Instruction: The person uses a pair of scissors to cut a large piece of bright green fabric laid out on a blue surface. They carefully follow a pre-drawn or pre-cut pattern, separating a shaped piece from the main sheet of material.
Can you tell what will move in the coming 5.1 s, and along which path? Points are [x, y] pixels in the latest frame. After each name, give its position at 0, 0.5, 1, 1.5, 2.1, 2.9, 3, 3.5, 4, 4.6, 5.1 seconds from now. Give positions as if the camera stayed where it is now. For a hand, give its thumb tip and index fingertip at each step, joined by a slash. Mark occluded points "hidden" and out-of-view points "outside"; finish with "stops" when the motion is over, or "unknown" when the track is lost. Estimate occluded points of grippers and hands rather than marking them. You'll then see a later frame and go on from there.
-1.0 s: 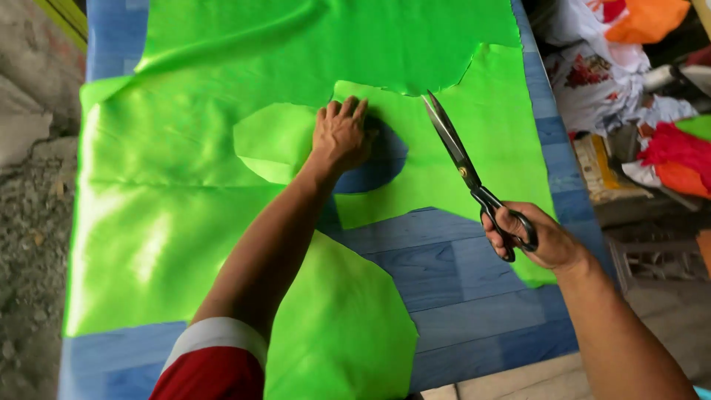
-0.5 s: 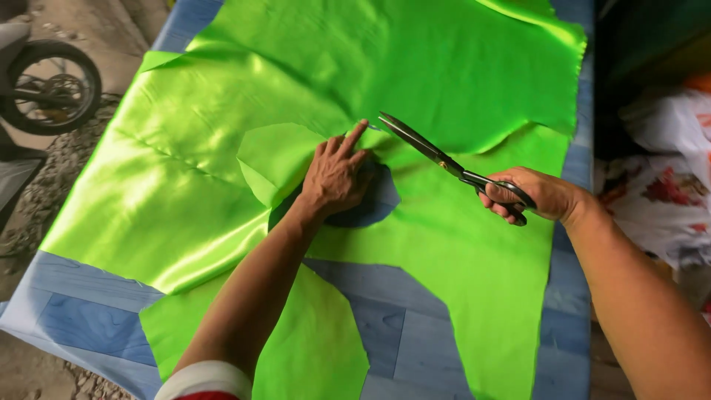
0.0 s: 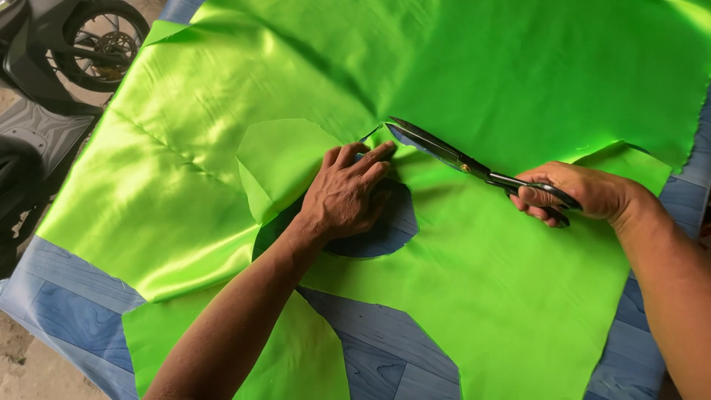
black-handled tailor scissors: [478, 169] [475, 167] [508, 176] [384, 240] [340, 206] [335, 169] [336, 168] [347, 168] [347, 166] outside outside
large bright green satin sheet: [300, 106] [298, 108] [302, 89] [272, 125] [264, 112] [259, 108] [260, 109] [262, 111] [266, 113] [292, 99] [292, 99]
shaped green fabric piece: [517, 267] [519, 257] [509, 240] [534, 273] [534, 273] [534, 273] [534, 273] [534, 273] [534, 273] [529, 265] [502, 247]
left hand: [389, 196]/[388, 173] [390, 195]/[387, 171] [396, 194]/[397, 155] [373, 151]/[371, 130] [368, 133]/[364, 132] [358, 131]/[362, 132] [359, 132]/[363, 132] [370, 137]/[366, 136] [371, 140]/[368, 137] [405, 212]/[426, 184] [487, 358]/[506, 319]
right hand: [518, 192]/[527, 212] [508, 195]/[529, 205] [545, 206]/[538, 231] [392, 278]/[366, 287] [339, 228]/[316, 241] [340, 186]/[310, 198] [341, 185]/[311, 199] [345, 178]/[324, 195] [346, 175]/[324, 192] outside outside

